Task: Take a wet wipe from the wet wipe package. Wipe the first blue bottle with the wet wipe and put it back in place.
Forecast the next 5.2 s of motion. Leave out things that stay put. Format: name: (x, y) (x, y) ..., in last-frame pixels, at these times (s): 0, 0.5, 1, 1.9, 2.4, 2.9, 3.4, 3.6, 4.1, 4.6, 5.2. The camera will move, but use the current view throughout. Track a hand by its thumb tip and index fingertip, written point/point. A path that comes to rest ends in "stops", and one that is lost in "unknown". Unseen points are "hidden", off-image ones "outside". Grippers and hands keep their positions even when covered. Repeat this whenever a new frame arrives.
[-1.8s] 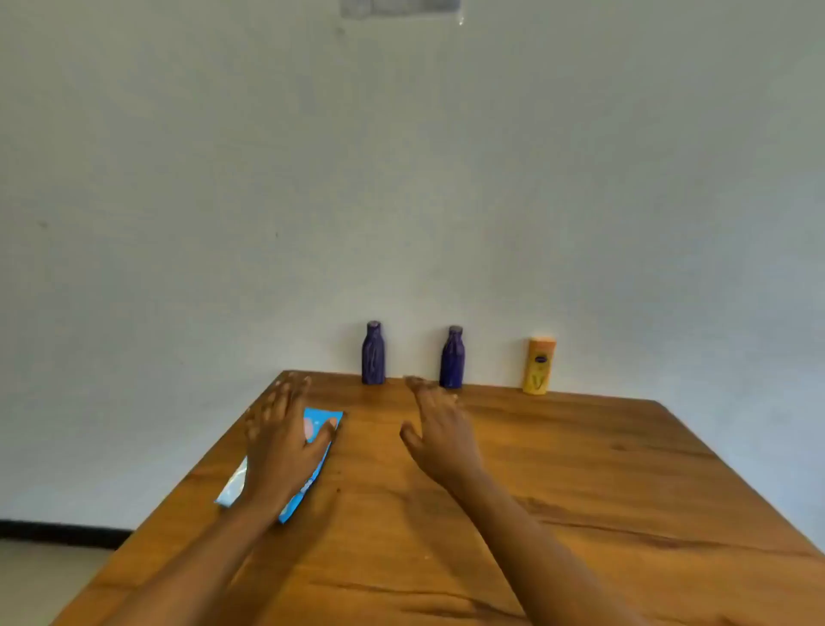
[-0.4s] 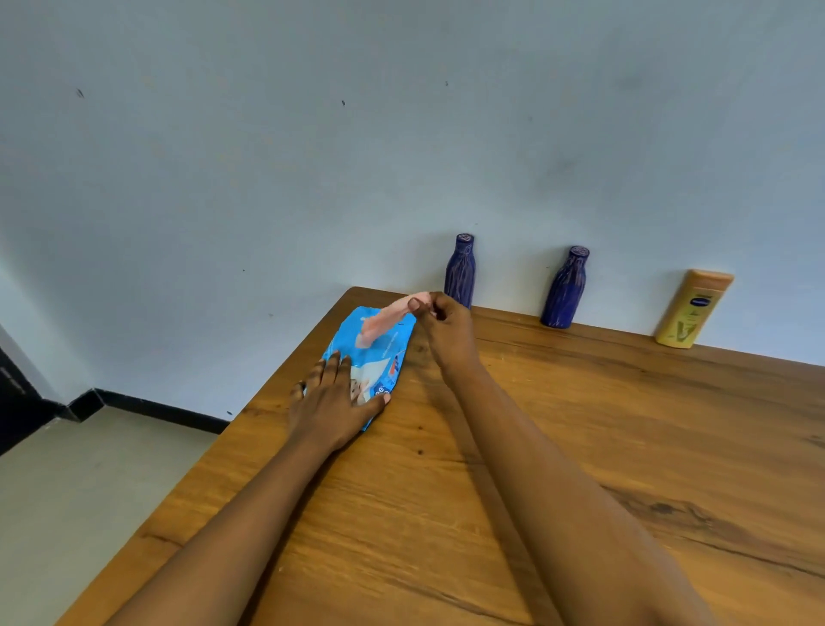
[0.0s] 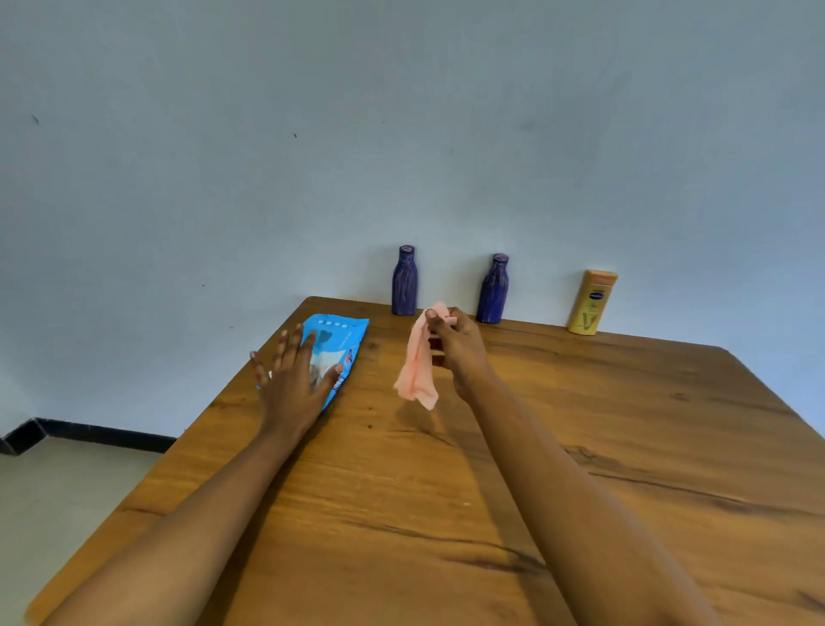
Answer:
pink wet wipe: (418, 361) (460, 396) (474, 390) (469, 338) (530, 371) (510, 403) (475, 383) (477, 384) (467, 382) (473, 384) (480, 443)
dark blue bottle: (405, 283) (405, 283) (405, 283) (410, 282) (473, 419) (478, 434) (475, 441) (478, 442) (471, 445) (475, 448) (468, 440)
left hand: (341, 363)/(312, 333) (449, 400)/(448, 402) (457, 391)/(462, 391) (416, 248)/(403, 253) (481, 353)/(466, 360) (467, 368)/(484, 377) (459, 379)/(472, 374) (462, 378)/(476, 376) (460, 378)/(469, 375) stops
right hand: (430, 311)/(428, 315) (477, 369)/(478, 367) (468, 392)/(476, 373) (464, 337)/(468, 325) (520, 363)/(525, 348) (504, 405)/(499, 388) (475, 411)/(468, 386) (478, 410)/(470, 388) (470, 400)/(463, 381) (473, 430)/(462, 398) (485, 483)/(467, 450)

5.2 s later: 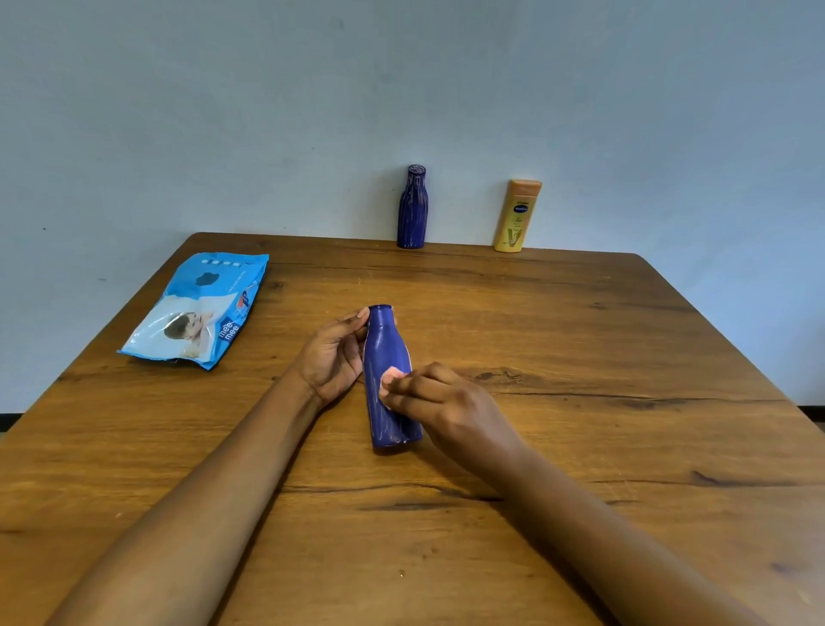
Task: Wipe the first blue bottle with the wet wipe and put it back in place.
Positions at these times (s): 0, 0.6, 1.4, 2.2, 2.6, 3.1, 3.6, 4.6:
pink wet wipe: (389, 383) (373, 360) (399, 425) (381, 314) (391, 361) (391, 344) (381, 354) (404, 441)
right hand: (404, 421)/(381, 390) (392, 404)/(368, 374) (412, 458)/(392, 435) (397, 338)/(382, 317) (403, 382)/(389, 363) (405, 371)/(391, 345) (396, 386)/(379, 355) (417, 471)/(395, 450)

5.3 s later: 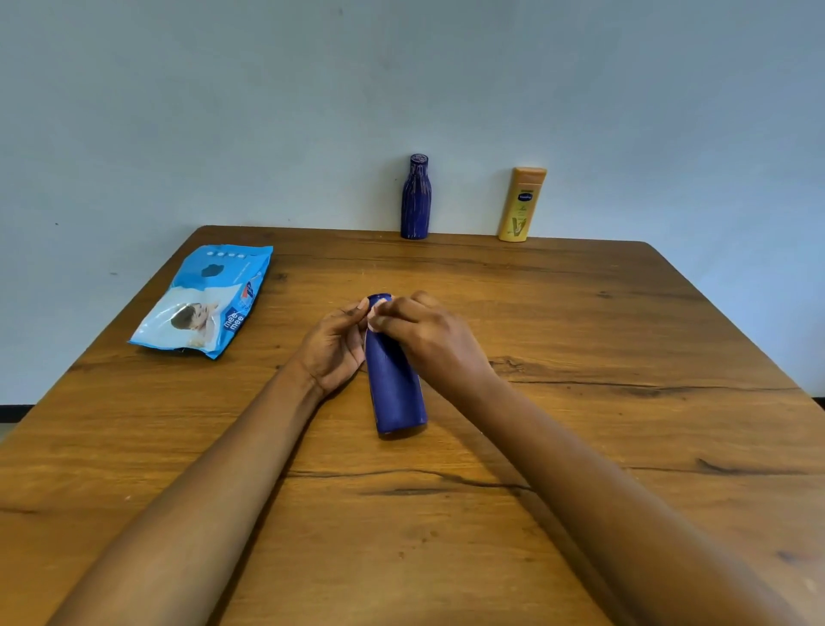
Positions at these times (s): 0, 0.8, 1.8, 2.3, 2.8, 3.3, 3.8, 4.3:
pink wet wipe: (375, 316) (393, 408) (419, 413) (407, 408) (388, 394) (369, 397) (370, 302) (378, 327)
dark blue bottle: (392, 369) (396, 368) (395, 370) (392, 366) (382, 360) (383, 353) (393, 360) (389, 365)
right hand: (395, 351)/(377, 323) (406, 440)/(387, 414) (435, 434)/(416, 418) (416, 434)/(400, 413) (397, 435)/(381, 408) (385, 419)/(367, 398) (384, 319)/(367, 303) (398, 344)/(377, 330)

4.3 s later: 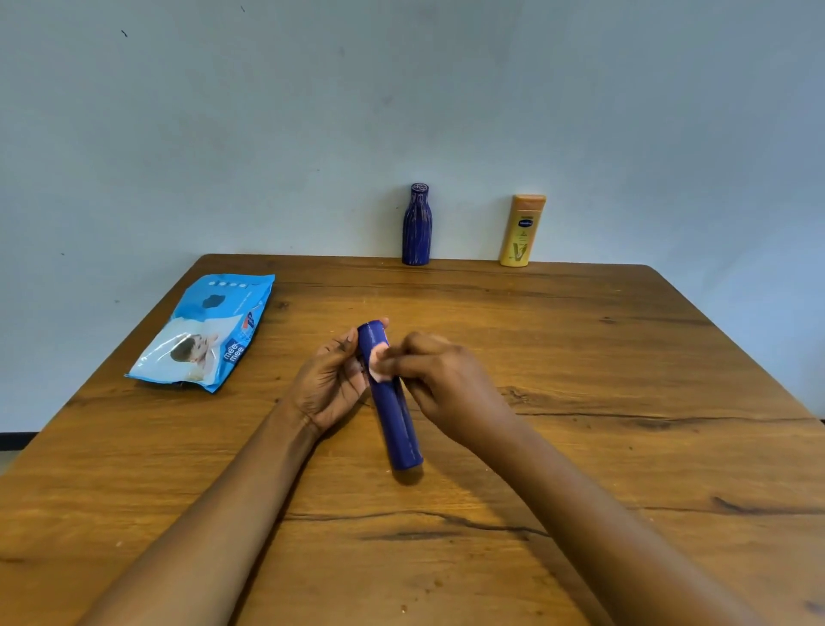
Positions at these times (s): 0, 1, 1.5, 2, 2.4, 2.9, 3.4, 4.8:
pink wet wipe: (379, 361) (400, 443) (383, 378) (365, 353) (361, 340) (367, 357) (365, 401) (378, 442)
dark blue bottle: (391, 399) (387, 390) (385, 396) (384, 397) (380, 398) (383, 397) (371, 389) (367, 381)
left hand: (365, 332)/(388, 321) (360, 331)/(381, 322) (357, 329)/(380, 320) (356, 330)/(379, 317) (357, 331)/(378, 318) (357, 330)/(382, 319) (352, 326)/(378, 321) (341, 325)/(371, 313)
right hand: (400, 379)/(378, 365) (414, 476)/(394, 453) (400, 403)/(381, 388) (381, 379)/(363, 355) (373, 361)/(359, 340) (381, 390)/(365, 358) (396, 428)/(359, 401) (386, 482)/(366, 443)

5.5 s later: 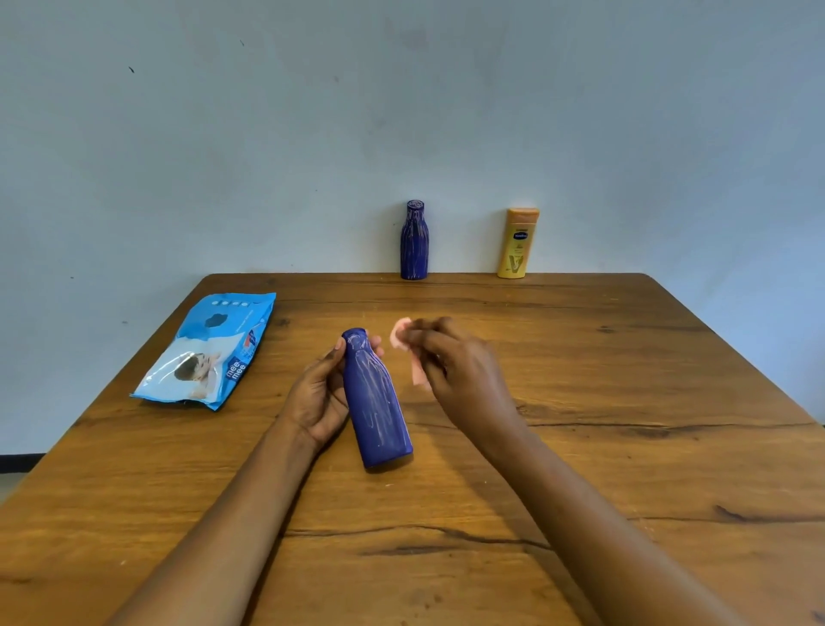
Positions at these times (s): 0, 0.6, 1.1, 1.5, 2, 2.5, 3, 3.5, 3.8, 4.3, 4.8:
pink wet wipe: (407, 343) (365, 391) (372, 420) (347, 355) (352, 363) (357, 371) (381, 453) (368, 437) (349, 398) (349, 398) (363, 373)
dark blue bottle: (374, 401) (371, 402) (368, 400) (358, 407) (365, 413) (373, 415) (374, 406) (373, 393) (369, 394) (371, 396) (375, 411)
right hand: (420, 352)/(402, 328) (385, 425)/(361, 394) (388, 469)/(365, 423) (364, 394)/(346, 356) (370, 424)/(348, 374) (378, 414)/(357, 370) (399, 484)/(374, 462) (386, 469)/(362, 445) (370, 443)/(346, 409) (368, 442)/(343, 405) (385, 398)/(362, 377)

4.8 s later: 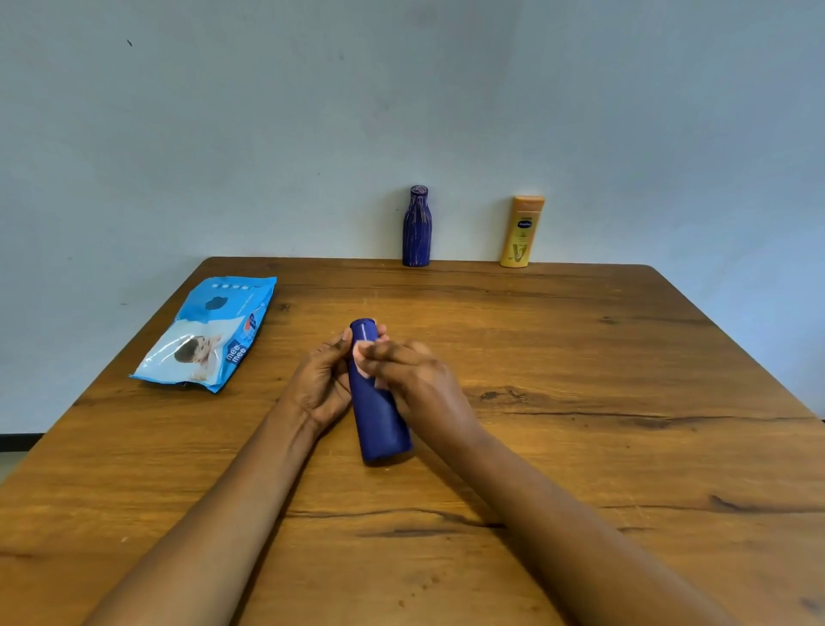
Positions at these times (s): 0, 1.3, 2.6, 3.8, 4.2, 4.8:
pink wet wipe: (363, 358) (366, 412) (472, 363) hidden (326, 425) (340, 433)
dark blue bottle: (375, 396) (374, 380) (364, 390) hidden (351, 385) (356, 383)
right hand: (385, 383)/(363, 362) (376, 460)/(356, 422) (475, 363)/(467, 332) unknown

